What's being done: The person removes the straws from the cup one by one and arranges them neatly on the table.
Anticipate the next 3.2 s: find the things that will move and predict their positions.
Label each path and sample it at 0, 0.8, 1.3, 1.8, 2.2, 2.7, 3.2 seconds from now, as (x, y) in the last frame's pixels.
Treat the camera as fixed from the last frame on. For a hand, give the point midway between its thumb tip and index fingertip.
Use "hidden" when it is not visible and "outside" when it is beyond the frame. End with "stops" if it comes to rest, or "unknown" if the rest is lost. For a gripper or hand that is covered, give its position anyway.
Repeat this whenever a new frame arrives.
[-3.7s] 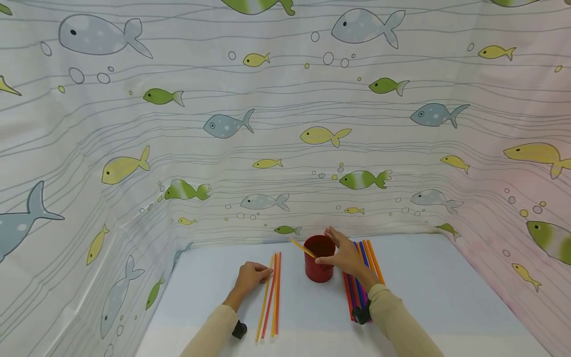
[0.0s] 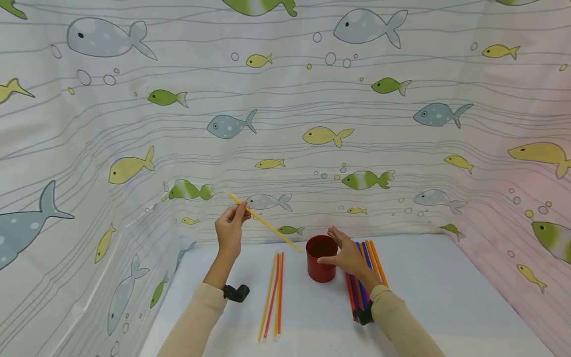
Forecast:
yellow straw: (267, 223) (257, 262) (257, 287) (259, 295) (261, 296) (265, 297) (265, 297)
left hand: (241, 206) (245, 235) (253, 254) (259, 265) stops

